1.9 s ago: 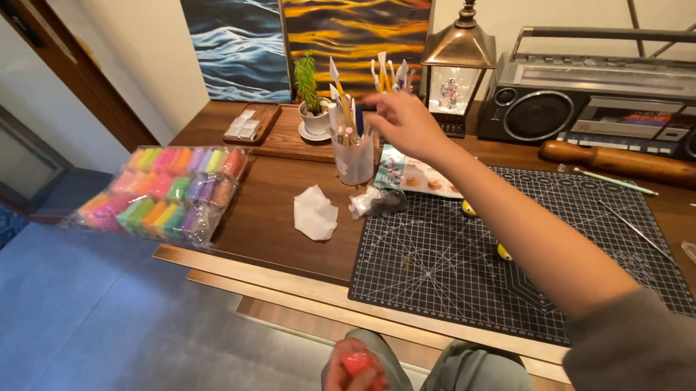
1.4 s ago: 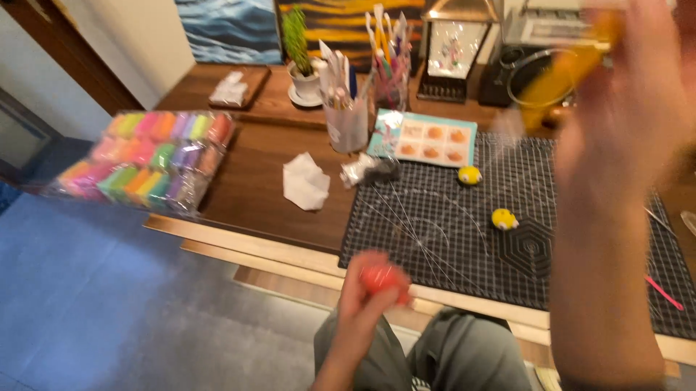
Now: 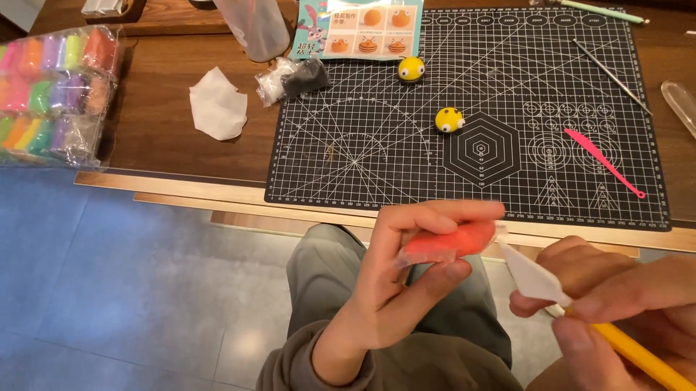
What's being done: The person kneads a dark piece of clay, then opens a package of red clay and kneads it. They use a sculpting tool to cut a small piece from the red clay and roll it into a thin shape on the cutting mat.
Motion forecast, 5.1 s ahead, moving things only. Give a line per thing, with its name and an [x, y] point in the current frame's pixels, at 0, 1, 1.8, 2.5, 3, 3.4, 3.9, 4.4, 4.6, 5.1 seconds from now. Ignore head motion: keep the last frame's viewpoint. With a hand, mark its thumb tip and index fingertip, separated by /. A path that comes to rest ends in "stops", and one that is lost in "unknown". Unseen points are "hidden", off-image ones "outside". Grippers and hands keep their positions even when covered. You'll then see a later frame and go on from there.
red clay packet: [448, 242] [423, 147] [418, 133] [419, 140] [424, 146] [424, 147] [431, 152] [422, 167] [420, 170] [410, 185]
yellow sculpting tool with white tips: [631, 350] [543, 190] [537, 167] [536, 159] [534, 141] [522, 134] [541, 140] [548, 169] [538, 163] [534, 154]
left hand: [459, 264]/[447, 235] [434, 161]/[431, 139] [425, 145]/[419, 128] [428, 150]/[429, 131] [433, 157]/[437, 136] [435, 158]/[439, 138] [431, 157]/[433, 125] [421, 156]/[431, 131] [420, 159]/[433, 138] [415, 149]/[432, 162]
right hand: [564, 318]/[595, 309] [492, 165]/[479, 160] [488, 142]/[467, 147] [489, 138]/[466, 147] [495, 134]/[473, 143] [491, 131]/[469, 139] [511, 134]/[491, 136] [494, 148]/[482, 148] [488, 147]/[474, 150] [488, 153]/[469, 158]

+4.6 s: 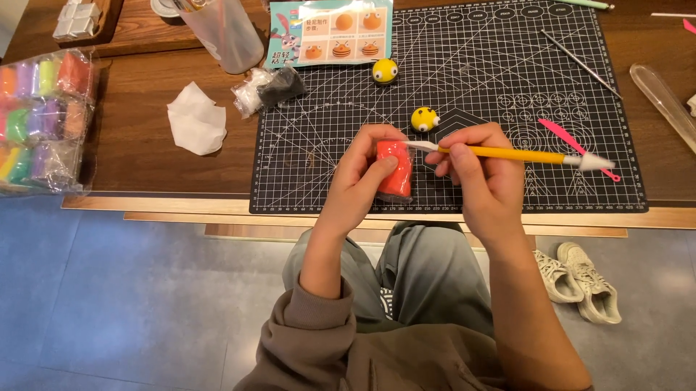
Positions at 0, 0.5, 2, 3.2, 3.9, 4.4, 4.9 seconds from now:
red clay packet: [395, 169] [387, 185] [382, 169] [386, 170] [369, 169] [354, 167] [347, 112]
yellow sculpting tool with white tips: [509, 154] [503, 146] [457, 179] [447, 191] [487, 186] [509, 193] [527, 193]
small piece of red clay: hidden hidden hidden [397, 162] [424, 158] [429, 167] [439, 168]
left hand: [394, 158]/[405, 137] [388, 149]/[407, 161] [376, 144]/[385, 145] [380, 156]/[382, 150] [369, 164]/[369, 144] [354, 148]/[352, 136] [348, 117]/[336, 82]
right hand: [458, 143]/[447, 145] [459, 148]/[443, 153] [445, 164]/[428, 166] [445, 174]/[428, 177] [488, 174]/[464, 171] [502, 181]/[480, 179] [515, 180]/[493, 179]

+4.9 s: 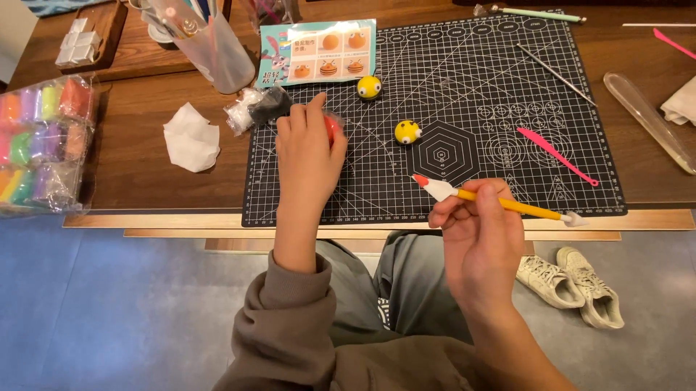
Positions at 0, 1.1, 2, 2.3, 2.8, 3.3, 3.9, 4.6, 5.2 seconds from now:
red clay packet: [333, 128] [309, 128] stops
yellow sculpting tool with white tips: [498, 201] [484, 204] [485, 206] [554, 139] [492, 59] [493, 66] stops
small piece of red clay: [420, 179] [402, 178] [391, 175] [387, 173] [392, 185] [426, 208] [433, 215] [438, 224] [439, 227]
left hand: [334, 133]/[321, 101] [398, 176]/[398, 168] [383, 170]/[398, 165] [378, 172]/[392, 163] [385, 184]/[385, 169] [417, 210]/[410, 190] [424, 224]/[411, 200] [430, 232]/[416, 208] [437, 234]/[440, 218]
right hand: [491, 189]/[471, 189] [456, 187]/[443, 184] [462, 190]/[447, 187] [507, 109]/[506, 105] [493, 86]/[496, 66] [428, 212]/[431, 200] [447, 213]/[437, 207] [443, 226]/[443, 216] [446, 225]/[436, 224]

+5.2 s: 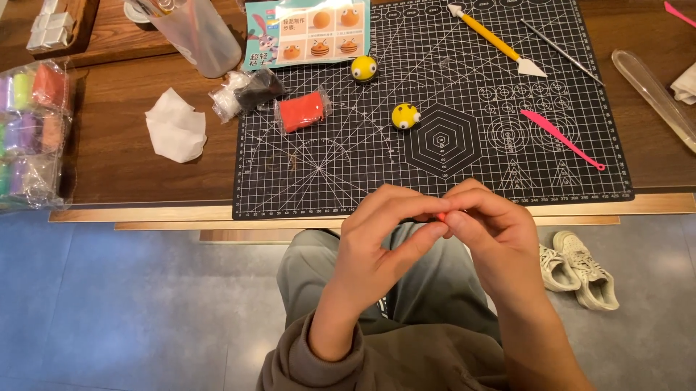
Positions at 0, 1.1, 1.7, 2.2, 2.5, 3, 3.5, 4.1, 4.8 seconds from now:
pink plastic clay knife: [562, 138] [581, 135] [595, 130] [586, 134] [586, 134] [588, 128] stops
small piece of red clay: [442, 216] [444, 179] [448, 184] [446, 187] stops
left hand: [441, 224]/[444, 207] [455, 185]/[449, 175] [438, 171]/[448, 185] [437, 196]/[440, 198] [440, 196]/[448, 188] [436, 187]/[449, 186] [435, 189]/[447, 198] [442, 188]/[446, 186] [445, 193]/[448, 179]
right hand: [448, 214]/[438, 213] [584, 140]/[593, 113] [626, 126]/[630, 112] [658, 153]/[659, 138] [649, 155]/[647, 140] [450, 199]/[451, 182] [445, 195]/[445, 187] stops

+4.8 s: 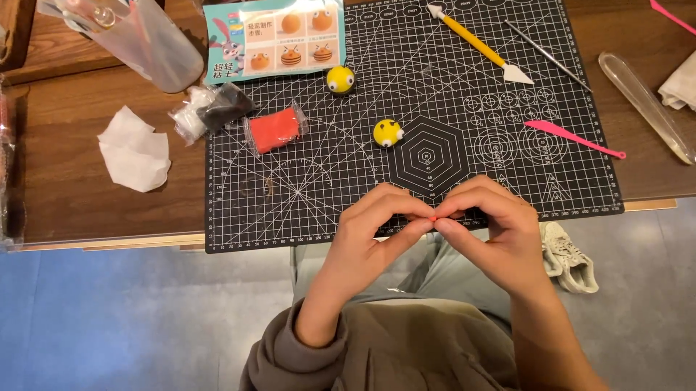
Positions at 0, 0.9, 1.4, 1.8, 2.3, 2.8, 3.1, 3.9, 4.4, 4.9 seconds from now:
small piece of red clay: [433, 219] [435, 221] [435, 219] [432, 216] [430, 219] [430, 220] [429, 221] [405, 202] stops
left hand: [431, 224]/[434, 210] [431, 226]/[435, 214] [430, 224]/[434, 213] [433, 229]/[432, 212] [433, 225]/[432, 217] [435, 226]/[436, 216] [432, 225]/[434, 217] [405, 206]/[415, 195] [406, 213]/[415, 203] [408, 211]/[413, 201]
right hand: [433, 221]/[436, 215] [439, 220]/[437, 218] [438, 218]/[438, 217] [439, 216]/[440, 216] [435, 222]/[440, 221] [437, 218]/[437, 224] [437, 218]/[437, 219] [452, 212]/[457, 211] [455, 199]/[456, 198] [451, 195]/[450, 194]

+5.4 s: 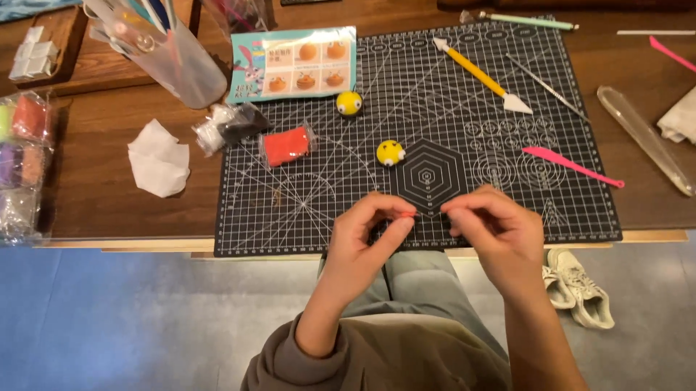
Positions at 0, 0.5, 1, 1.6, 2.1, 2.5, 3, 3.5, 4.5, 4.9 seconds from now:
tiny bit of red clay: [443, 211] [434, 217] [434, 227] hidden hidden hidden hidden [490, 137] [496, 133] [499, 142]
left hand: [411, 218]/[414, 207] [411, 228]/[414, 216] [410, 230]/[414, 221] stops
right hand: [449, 210]/[446, 209] [433, 222]/[440, 213] [432, 228]/[436, 224] [510, 166]/[511, 169] [497, 173]/[500, 176] [500, 171]/[499, 174] [498, 174]/[501, 180] [497, 145]/[490, 140] [501, 140]/[497, 131] [538, 130]/[530, 125]

